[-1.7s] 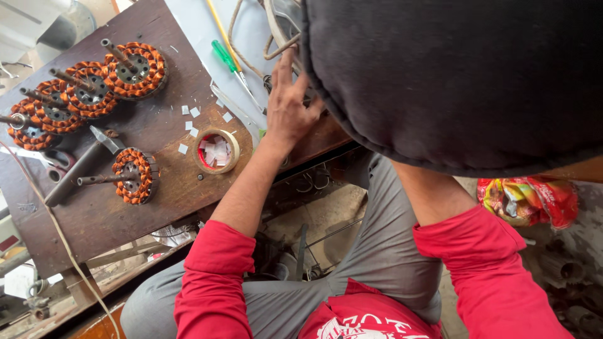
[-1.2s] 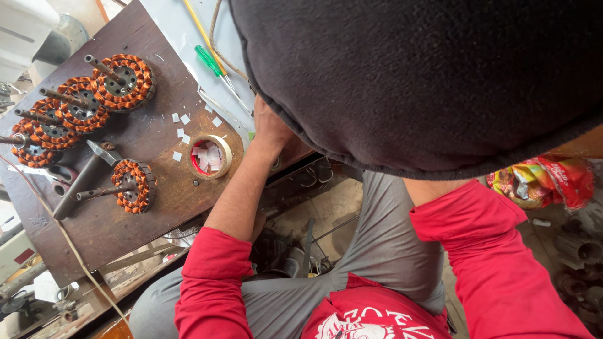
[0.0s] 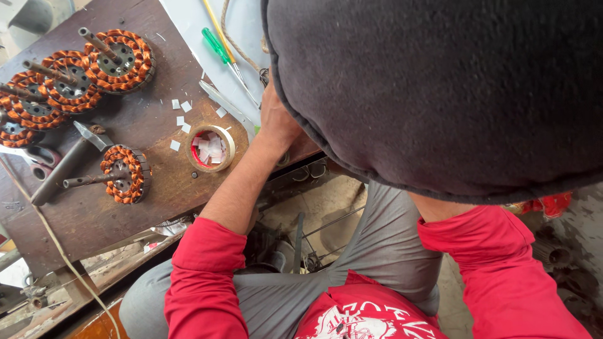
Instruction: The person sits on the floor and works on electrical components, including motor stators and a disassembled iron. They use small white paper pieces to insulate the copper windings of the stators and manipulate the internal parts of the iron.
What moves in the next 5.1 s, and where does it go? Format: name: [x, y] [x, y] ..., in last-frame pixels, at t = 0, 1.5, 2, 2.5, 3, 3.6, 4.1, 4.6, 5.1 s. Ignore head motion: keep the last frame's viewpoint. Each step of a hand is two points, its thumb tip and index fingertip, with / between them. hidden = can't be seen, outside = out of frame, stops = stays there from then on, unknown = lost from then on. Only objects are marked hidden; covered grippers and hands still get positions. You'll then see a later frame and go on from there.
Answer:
left hand: [317, 91]/[301, 65] [324, 105]/[309, 66] [199, 206]/[195, 197] [200, 204]/[197, 194] [213, 212]/[212, 193] [224, 218]/[223, 202] [186, 197]/[183, 185] [191, 197]/[188, 183] [194, 196]/[192, 180]
right hand: [379, 81]/[380, 74] [352, 70]/[357, 67] [281, 136]/[295, 138] [250, 170]/[262, 166] [214, 170]/[215, 161] [229, 180]/[224, 168] [230, 186]/[224, 173] stops

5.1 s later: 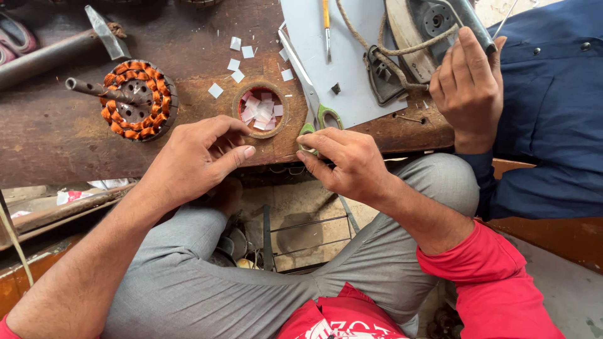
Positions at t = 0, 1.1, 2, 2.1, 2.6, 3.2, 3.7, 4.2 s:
green-handled scissors: [312, 100] [312, 100] [312, 100] [304, 88] [338, 91] [352, 82] stops
left hand: [249, 153]/[245, 132] [248, 146]/[246, 127] [235, 141]/[230, 122] [234, 142]/[229, 123] [231, 147]/[228, 128] [219, 135]/[216, 115] [358, 155]/[349, 74] [267, 18]/outside
right hand: [301, 157]/[302, 140] [311, 160]/[315, 143] [311, 103]/[319, 90] [298, 95]/[313, 83] [329, 64]/[331, 38] [326, 50]/outside [355, 44]/[309, 32] [264, 117]/[259, 62]

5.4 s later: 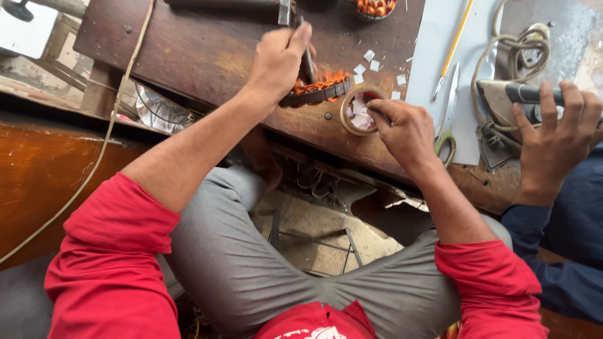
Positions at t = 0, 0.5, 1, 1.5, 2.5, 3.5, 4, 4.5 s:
copper-wound stator with shaft: [316, 89] [315, 105] [331, 99] [332, 100] [333, 106] [335, 106] [330, 104] [335, 111]
small white paper square: hidden [386, 100] [382, 100] [347, 122] [358, 114] [356, 105] [359, 100] [384, 95]
left hand: [304, 26]/[310, 56] [311, 43]/[314, 76] [343, 113]/[344, 86] [343, 109]/[350, 84] [342, 111]/[354, 87] [338, 111]/[354, 88] [335, 116]/[350, 63] [330, 123]/[334, 81]
right hand: [370, 111]/[370, 103] [391, 103]/[394, 90] [386, 108]/[387, 98] [351, 122]/[355, 117] [360, 116]/[364, 113] [356, 113]/[362, 106] [365, 105]/[368, 97] [395, 99]/[395, 90]

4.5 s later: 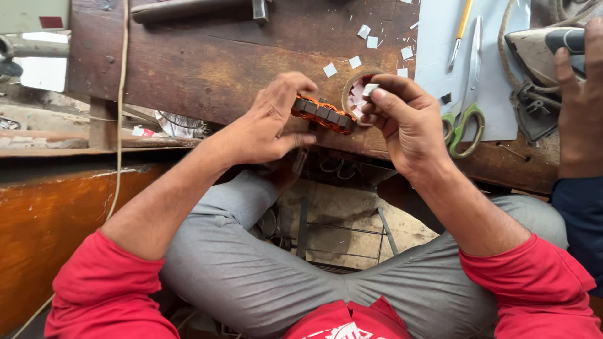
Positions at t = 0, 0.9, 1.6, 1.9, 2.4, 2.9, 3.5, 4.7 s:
copper-wound stator with shaft: [322, 113] [310, 112] [309, 118] [312, 119] [313, 118] [313, 121] [314, 119] [320, 120]
small white paper square: [369, 90] [307, 254] [331, 134] [329, 145] [321, 141] [333, 142] [341, 132] [336, 126]
left hand: [313, 132]/[309, 86] [320, 124]/[314, 101] [318, 130]/[322, 105] [321, 131]/[319, 105] [312, 126]/[318, 111] [321, 132]/[323, 106] [320, 129]/[325, 109] [323, 131]/[326, 112]
right hand: [382, 93]/[381, 82] [341, 211]/[328, 204] [336, 128]/[339, 128] [334, 139]/[336, 139] [331, 138]/[329, 139] [339, 139]/[341, 139] [343, 129]/[345, 125] [340, 130]/[342, 126]

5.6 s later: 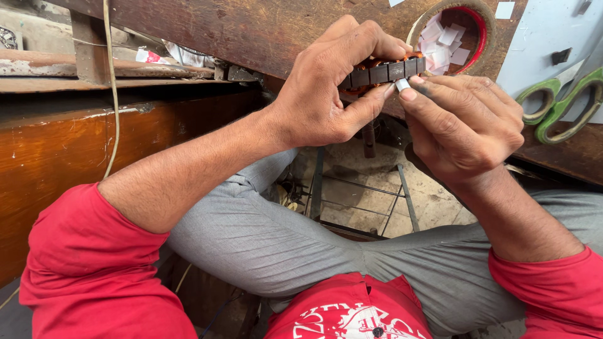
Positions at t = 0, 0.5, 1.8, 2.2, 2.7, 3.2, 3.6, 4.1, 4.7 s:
copper-wound stator with shaft: [381, 73] [382, 73] [381, 72] [385, 86] [372, 88] [371, 86] [380, 92] [375, 89] [373, 88]
small white paper square: [402, 85] [401, 84] [400, 83] [397, 96] hidden hidden hidden hidden hidden
left hand: [382, 87]/[395, 64] [387, 88]/[394, 62] [386, 93]/[400, 58] [385, 115]/[401, 66] [373, 125]/[377, 86] [378, 124]/[378, 87] [382, 121]/[403, 88] [371, 138]/[377, 105] [364, 143]/[369, 106]
right hand: [409, 90]/[406, 88] [411, 91]/[405, 88] [412, 88]/[419, 78] [397, 100]/[425, 55] [383, 117]/[401, 80] [382, 116]/[398, 80] [387, 109]/[406, 73] [373, 137]/[394, 98] [369, 136]/[390, 98]

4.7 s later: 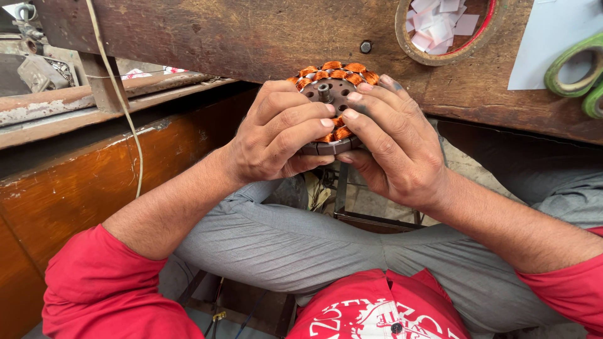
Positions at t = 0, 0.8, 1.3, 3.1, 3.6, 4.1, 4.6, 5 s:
copper-wound stator with shaft: [332, 104] [361, 141] [326, 107] [294, 121] [314, 107] [317, 99] [316, 112] [308, 104]
wooden drawer: hidden [552, 302] [485, 209] [470, 187] [470, 203] [475, 200] [478, 189] [485, 181]
left hand: [336, 159]/[326, 126] [381, 150]/[381, 117] [347, 115]/[344, 84] [317, 131]/[303, 98] [335, 125]/[315, 90] [339, 122]/[315, 88] [340, 128]/[326, 95] [335, 123]/[318, 79]
right hand: [337, 153]/[348, 113] outside [403, 171]/[432, 173] [462, 160]/[471, 143] [415, 214]/[430, 209] [448, 219]/[440, 204] [466, 175]/[474, 184] [444, 177]/[473, 169]

